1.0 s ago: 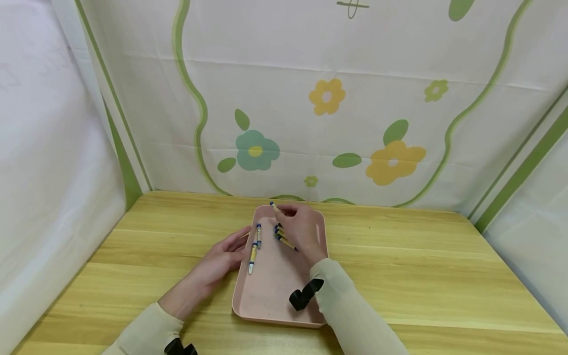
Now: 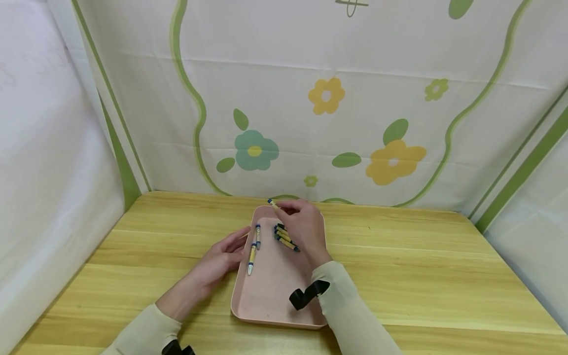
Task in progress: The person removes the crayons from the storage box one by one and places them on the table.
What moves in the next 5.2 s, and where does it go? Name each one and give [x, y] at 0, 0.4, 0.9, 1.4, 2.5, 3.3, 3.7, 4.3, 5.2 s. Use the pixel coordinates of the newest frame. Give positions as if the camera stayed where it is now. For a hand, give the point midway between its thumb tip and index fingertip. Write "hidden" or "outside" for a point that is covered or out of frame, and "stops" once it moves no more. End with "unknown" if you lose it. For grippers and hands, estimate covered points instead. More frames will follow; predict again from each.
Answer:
green crayon with yellow wrapper: [275, 206] [274, 206] [275, 206] [287, 201] [328, 198] [340, 207] [341, 213] [338, 221] [337, 222]
right hand: [274, 208] [273, 208] [274, 207] [286, 204] [329, 199] [342, 208] [343, 214] [339, 222] [340, 219]

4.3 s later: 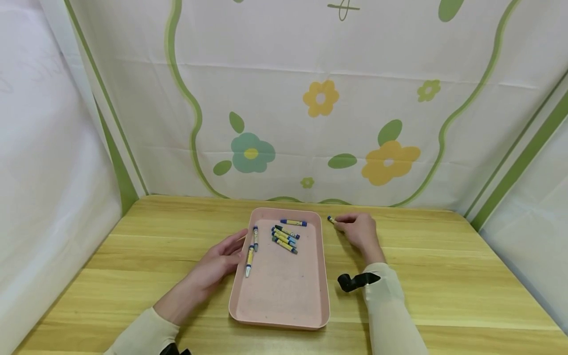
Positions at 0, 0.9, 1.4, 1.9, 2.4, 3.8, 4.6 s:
right hand: [336, 222] [337, 219] [337, 213] [337, 208] [335, 204] [298, 209] [279, 213]

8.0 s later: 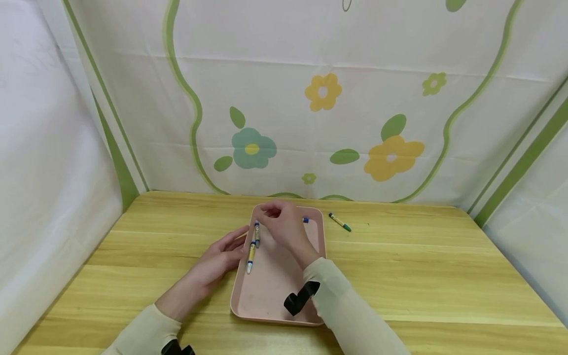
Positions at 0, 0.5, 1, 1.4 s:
right hand: [256, 213] [255, 222] [252, 228] [252, 229]

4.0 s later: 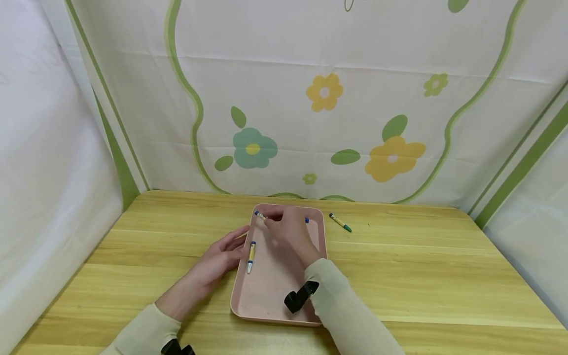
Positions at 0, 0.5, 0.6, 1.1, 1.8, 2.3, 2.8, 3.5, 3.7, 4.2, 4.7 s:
gray-blue crayon with yellow wrapper: [264, 218] [263, 215] [263, 215] [264, 212] [276, 207] [292, 203] [304, 202] [326, 203] [331, 203] [339, 209] [343, 216]
right hand: [261, 217] [260, 215] [260, 214] [261, 213] [275, 208] [293, 205] [305, 203] [328, 204] [332, 203] [341, 210] [344, 216]

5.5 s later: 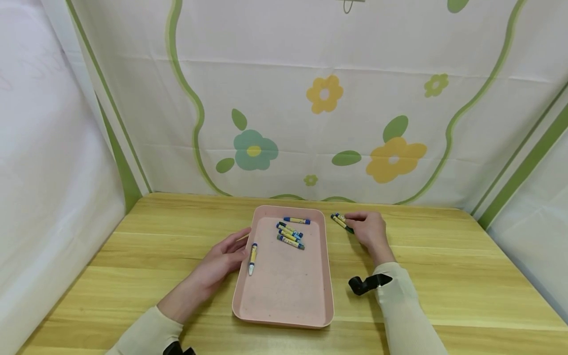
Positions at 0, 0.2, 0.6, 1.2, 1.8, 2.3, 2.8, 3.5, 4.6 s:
right hand: [347, 219] [347, 219] [347, 213] [336, 201] [320, 194] [302, 197] [282, 205] [278, 206] [287, 217]

